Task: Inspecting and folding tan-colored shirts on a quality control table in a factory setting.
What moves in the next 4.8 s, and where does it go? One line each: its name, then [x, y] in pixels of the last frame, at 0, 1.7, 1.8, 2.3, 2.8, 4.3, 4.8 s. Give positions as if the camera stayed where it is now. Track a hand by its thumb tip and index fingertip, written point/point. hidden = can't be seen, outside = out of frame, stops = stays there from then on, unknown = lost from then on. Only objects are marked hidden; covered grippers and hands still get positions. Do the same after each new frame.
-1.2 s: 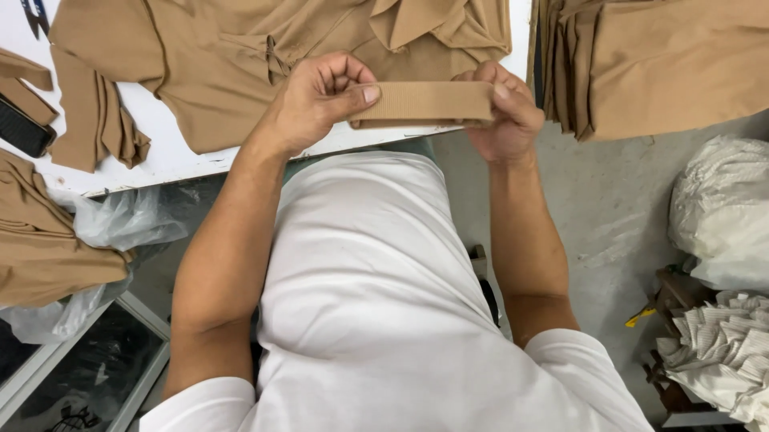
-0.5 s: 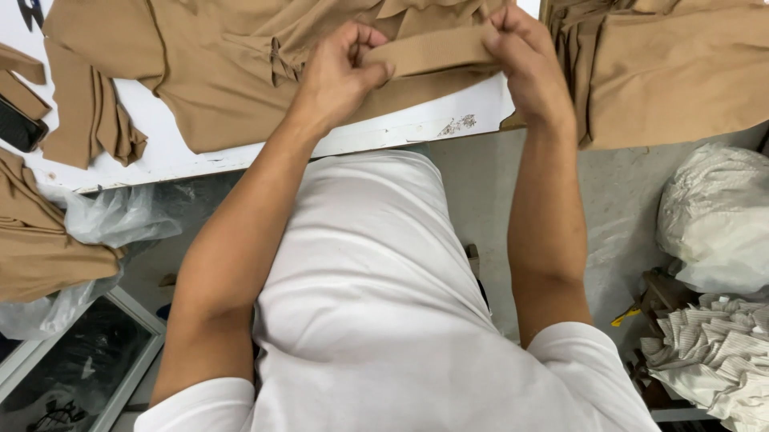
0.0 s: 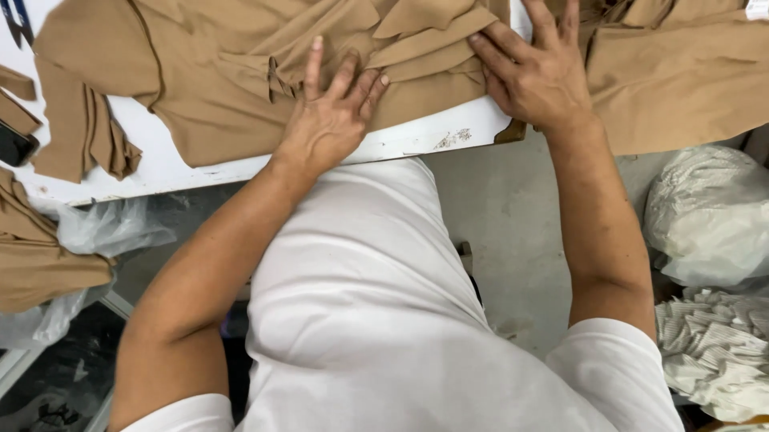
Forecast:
tan ribbed fabric strip: [427, 60] [427, 60] [427, 60] [427, 60] [427, 60] [328, 115] [273, 124]
tan crew-neck shirt: [264, 60] [276, 56] [279, 58] [286, 57] [265, 59] [260, 79] [260, 79]
left hand: [364, 101]/[387, 75] outside/[364, 8] outside/[364, 1] [396, 45]/[385, 27] [352, 15]/outside [289, 126]/[283, 119] [54, 90]/[21, 79]
right hand: [480, 56]/[474, 36] [474, 3]/[478, 3] outside outside outside [374, 111]/[385, 90] [332, 132]/[347, 110]

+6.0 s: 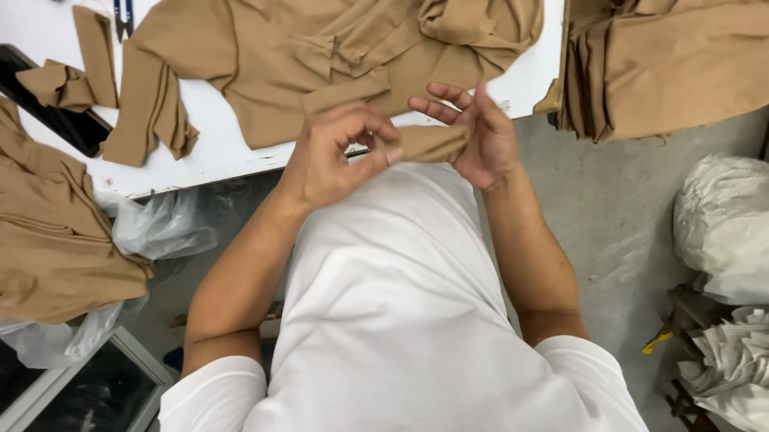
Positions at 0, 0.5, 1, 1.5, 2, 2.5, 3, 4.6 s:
tan ribbed fabric strip: [429, 143] [464, 41] [466, 33] [466, 33] [471, 24] [472, 23] [501, 30] hidden
tan crew-neck shirt: [342, 42] [342, 42] [342, 42] [342, 42] [354, 13] [336, 14] [363, 20] [363, 20]
left hand: [396, 151]/[393, 136] [424, 48]/[421, 24] [412, 38]/[411, 24] [438, 21]/[419, 11] outside [434, 8]/[420, 7] [339, 90]/[322, 80] unknown
right hand: [478, 87]/[431, 88] [506, 47]/[515, 10] [512, 18]/[520, 2] [495, 4]/[519, 3] outside outside [549, 7]/outside [407, 86]/[412, 52]

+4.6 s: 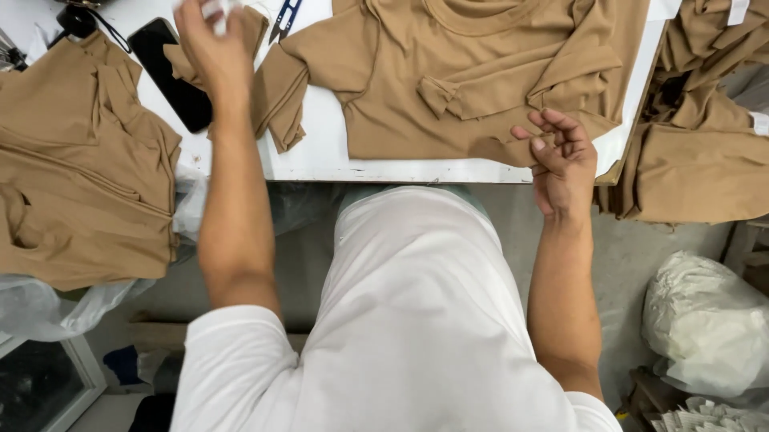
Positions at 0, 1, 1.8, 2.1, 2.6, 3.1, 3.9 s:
tan ribbed fabric strip: [252, 34] [240, 68] [499, 97] [476, 113] [477, 104] [476, 106] [473, 110]
right hand: [533, 140]/[547, 116] [533, 137]/[561, 121] [562, 115]/[579, 100] [561, 109]/[583, 92] [656, 97]/[687, 87] [590, 75]/[610, 45] [540, 71]/[566, 59]

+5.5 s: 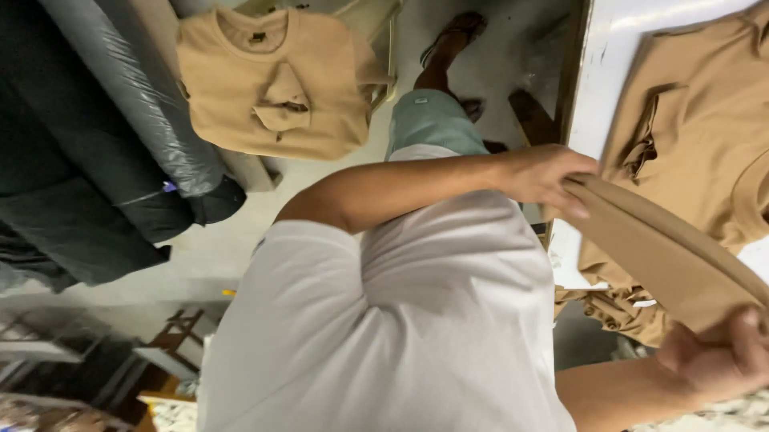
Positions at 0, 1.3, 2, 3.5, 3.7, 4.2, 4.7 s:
wide folded tan fabric band: [667, 258] [486, 217] [528, 329] [510, 297] [498, 281] [458, 239] [405, 248]
left hand: [586, 217]/[586, 195] [495, 306]/[498, 290] outside [530, 316]/[532, 298] [518, 297]/[518, 282] [456, 244]/[453, 234] [386, 239]/[386, 232]
right hand: [732, 314]/[744, 322] [535, 243]/[542, 231] [582, 273]/[544, 225] [572, 351]/[566, 292] [581, 337]/[557, 292] [493, 289]/[502, 271] [442, 297]/[449, 282]

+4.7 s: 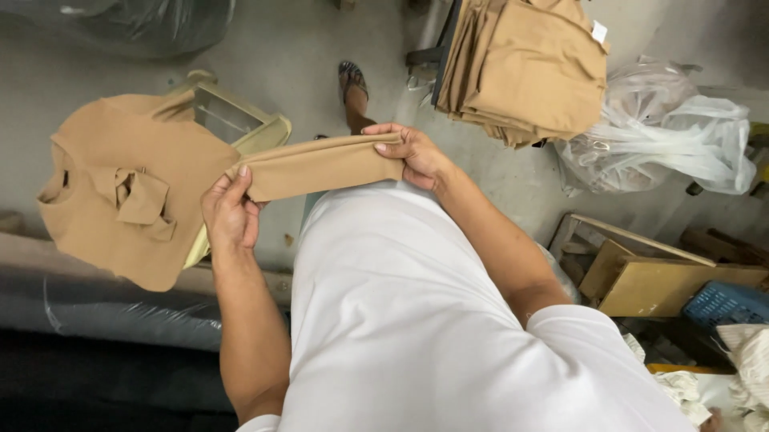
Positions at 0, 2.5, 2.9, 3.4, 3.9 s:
wide folded tan fabric band: [322, 167] outside stops
tan garment with white label: [541, 66] [601, 81] [563, 100] [598, 93] [599, 75]
right hand: [376, 147]/[368, 129] [574, 108]/[573, 100] [534, 150]/[538, 151] [547, 162]/[553, 151] [574, 165]/[574, 146]

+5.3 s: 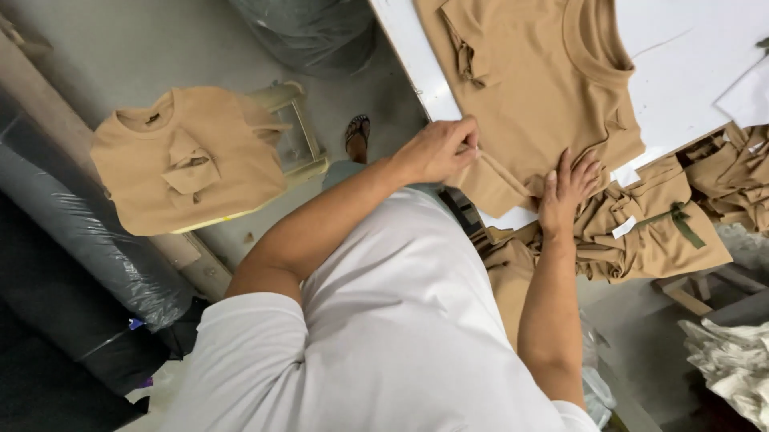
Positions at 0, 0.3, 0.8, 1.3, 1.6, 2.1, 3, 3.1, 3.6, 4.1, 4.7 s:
wide folded tan fabric band: [490, 186] [471, 164] [455, 152] [450, 179] [388, 203] [267, 219] [227, 160] [227, 160] hidden hidden hidden
left hand: [476, 155]/[471, 146] [449, 131]/[447, 115] [435, 123]/[433, 103] [432, 160]/[438, 138] [353, 192]/[351, 176] [235, 227]/[224, 213] [296, 117]/[303, 106] [368, 88]/[375, 73] outside outside [535, 32]/[527, 31]
right hand: [546, 170]/[568, 146] [535, 168]/[568, 144] [472, 172]/[500, 153] [480, 201]/[499, 186] [433, 200]/[436, 169] [311, 200]/[302, 177] [489, 201]/[501, 195] [507, 183]/[527, 172] [523, 177]/[544, 165] [551, 140]/[551, 134] [593, 154]/[560, 140]

